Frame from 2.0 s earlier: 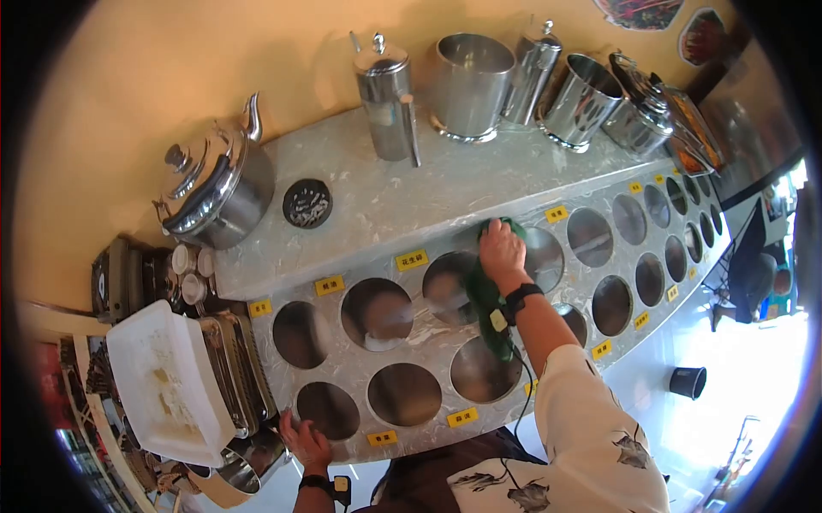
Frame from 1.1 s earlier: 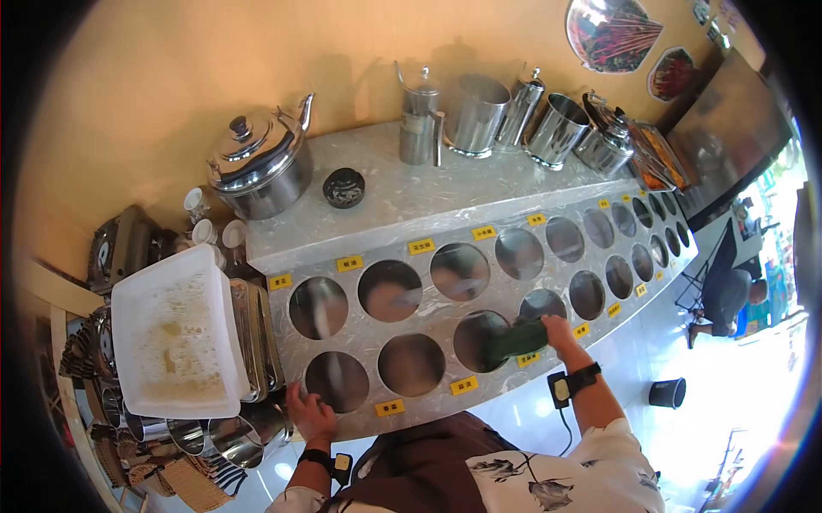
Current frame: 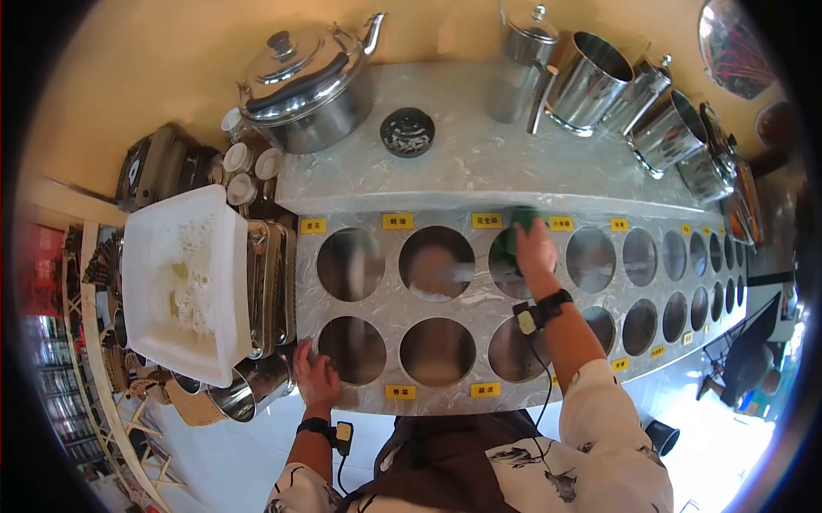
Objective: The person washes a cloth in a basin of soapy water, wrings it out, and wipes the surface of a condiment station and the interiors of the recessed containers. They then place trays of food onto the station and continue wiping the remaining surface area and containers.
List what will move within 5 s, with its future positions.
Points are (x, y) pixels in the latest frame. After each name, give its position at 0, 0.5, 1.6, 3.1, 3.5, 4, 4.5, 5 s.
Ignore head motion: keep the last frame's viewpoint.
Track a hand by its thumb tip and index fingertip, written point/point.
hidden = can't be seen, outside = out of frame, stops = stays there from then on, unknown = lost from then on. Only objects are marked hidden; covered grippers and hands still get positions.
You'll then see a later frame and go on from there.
green cloth: (519, 228) (438, 231) (566, 249) (573, 262) (566, 267) (559, 272) (564, 286) (531, 298)
right hand: (511, 231)/(527, 226) (401, 251)/(395, 236) (546, 261)/(556, 253) (556, 271)/(564, 254) (557, 282)/(562, 265) (560, 281)/(561, 268) (558, 298)/(560, 286) (503, 316)/(509, 296)

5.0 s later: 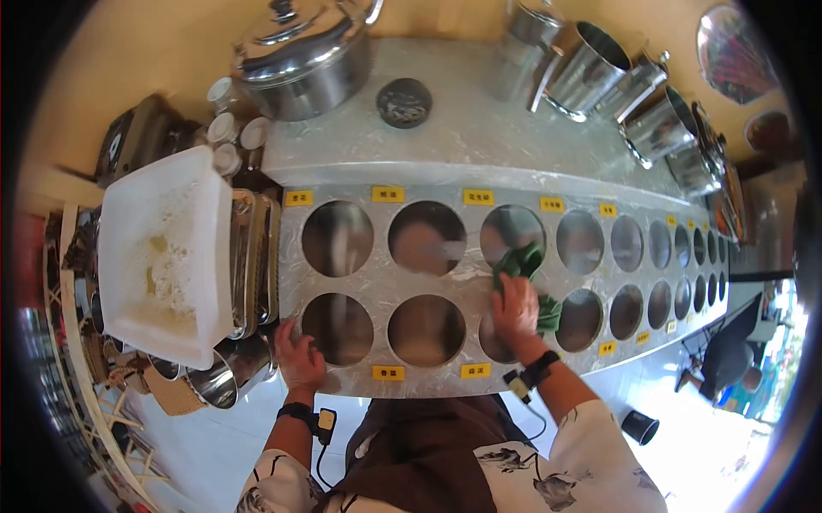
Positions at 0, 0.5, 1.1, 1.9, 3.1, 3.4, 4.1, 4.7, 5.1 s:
green cloth: (524, 276) (472, 236) (456, 291) (516, 351) (625, 353) (607, 348) (610, 337) (599, 346) (596, 349)
left hand: (311, 350)/(308, 342) (311, 351)/(309, 343) (311, 351)/(308, 343) (312, 353)/(311, 344) (485, 338)/(465, 312) stops
right hand: (495, 294)/(502, 274) (462, 257)/(461, 238) (434, 308)/(424, 302) (511, 389)/(513, 365) (603, 370)/(609, 361) (600, 375)/(598, 368) (601, 361)/(599, 356) (592, 365)/(594, 361) (591, 369)/(593, 365)

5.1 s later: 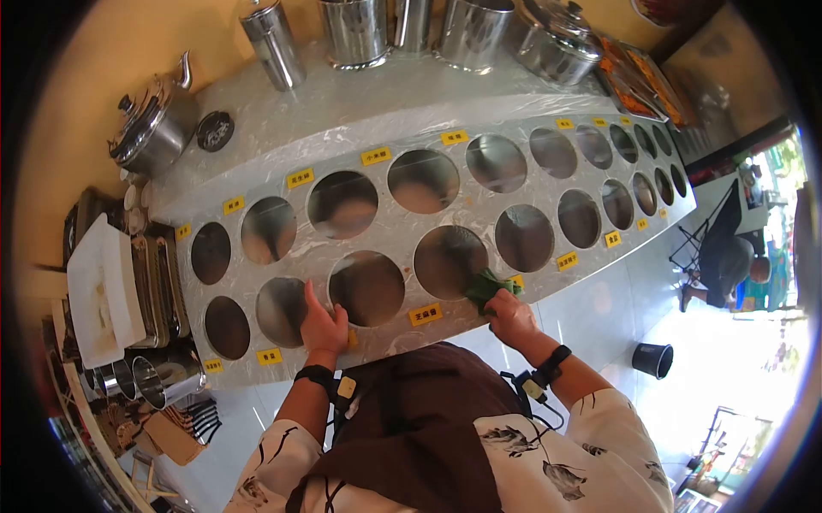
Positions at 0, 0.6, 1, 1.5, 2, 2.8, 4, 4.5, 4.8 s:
green cloth: (487, 290) (415, 284) (422, 257) (416, 257) (417, 265) (403, 168) (500, 242) (510, 273) (489, 224)
right hand: (490, 315)/(489, 309) (418, 300)/(412, 288) (410, 274)/(410, 271) (412, 280)/(410, 277) (418, 293)/(414, 288) (384, 201)/(392, 171) (540, 268)/(543, 267) (483, 314)/(491, 290) (459, 254)/(467, 222)

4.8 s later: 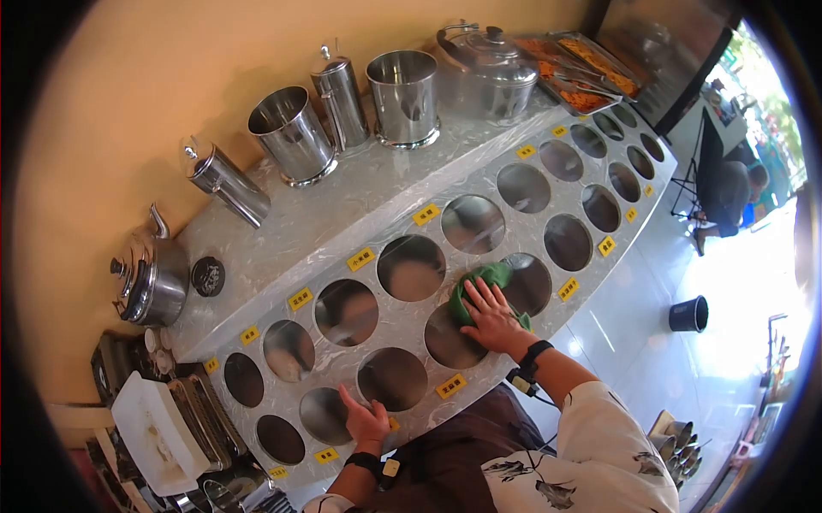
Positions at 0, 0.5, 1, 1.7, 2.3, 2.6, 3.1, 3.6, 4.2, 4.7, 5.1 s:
green cloth: (482, 290) (451, 259) (460, 273) (432, 211) (496, 217) (545, 279) (652, 302) (539, 238) (545, 174) (481, 186) (514, 165)
left hand: (375, 403)/(335, 386) (388, 398)/(352, 393) (411, 397)/(383, 396) (410, 399)/(388, 398) (409, 396)/(384, 395) (480, 329)/(454, 316) (500, 284)/(471, 268) (501, 272)/(487, 244) stops
right hand: (463, 327)/(461, 295) (458, 305)/(447, 277) (480, 325)/(460, 304) (431, 233)/(418, 217) (511, 219)/(503, 208) (559, 279)/(551, 270) (656, 295)/(655, 297) (542, 265)/(537, 255) (530, 182)/(536, 168) (487, 213)/(477, 204) (519, 186)/(516, 182)

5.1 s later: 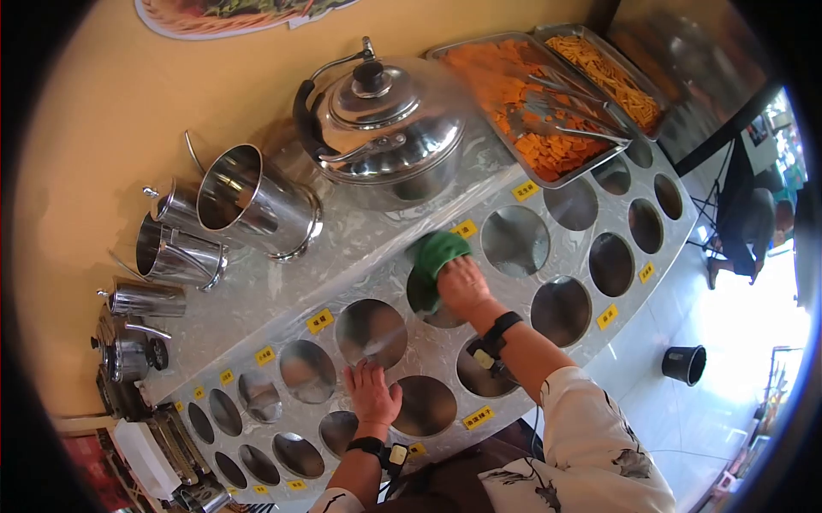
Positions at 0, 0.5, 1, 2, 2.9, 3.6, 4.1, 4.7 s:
green cloth: (438, 255) (503, 289) (559, 370) (622, 286) (555, 350) (566, 240) (583, 243) (548, 236)
left hand: (396, 384)/(382, 369) (399, 384)/(382, 369) (398, 383)/(382, 369) (398, 384)/(384, 370) (399, 386)/(383, 373) (443, 381)/(416, 357) (484, 340)/(467, 318) (483, 330)/(471, 314)
right hand: (438, 287)/(439, 278) (506, 310)/(513, 306) (569, 387)/(575, 374) (622, 301)/(631, 280) (540, 378)/(544, 363) (544, 251)/(544, 235) (582, 280)/(587, 261) (539, 276)/(541, 257)

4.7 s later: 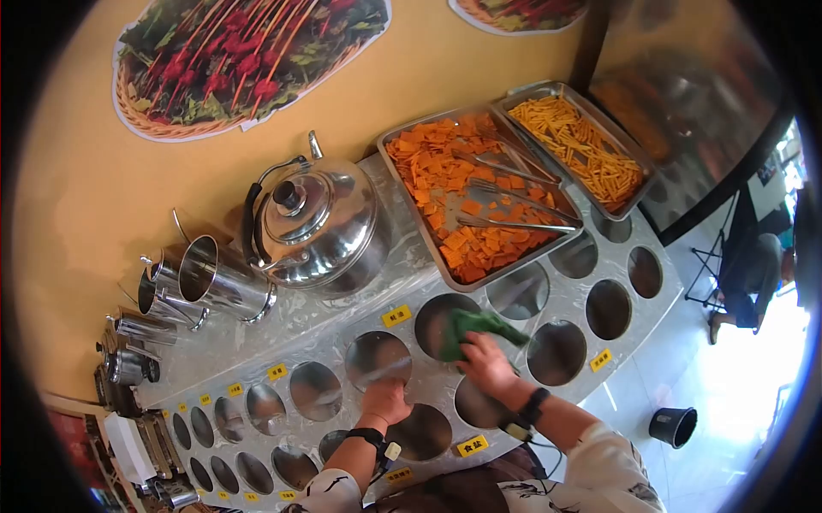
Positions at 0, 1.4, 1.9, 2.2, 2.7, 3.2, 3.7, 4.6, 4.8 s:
green cloth: (473, 330) (546, 269) (614, 331) (576, 316) (578, 274) (552, 313) (548, 320) (516, 356) (557, 386)
right hand: (458, 367)/(462, 349) (555, 262)/(560, 257) (622, 330)/(629, 326) (574, 327)/(583, 320) (525, 257)/(525, 249) (542, 317)/(554, 307) (544, 295)/(558, 293) (509, 382)/(508, 365) (521, 417)/(518, 401)

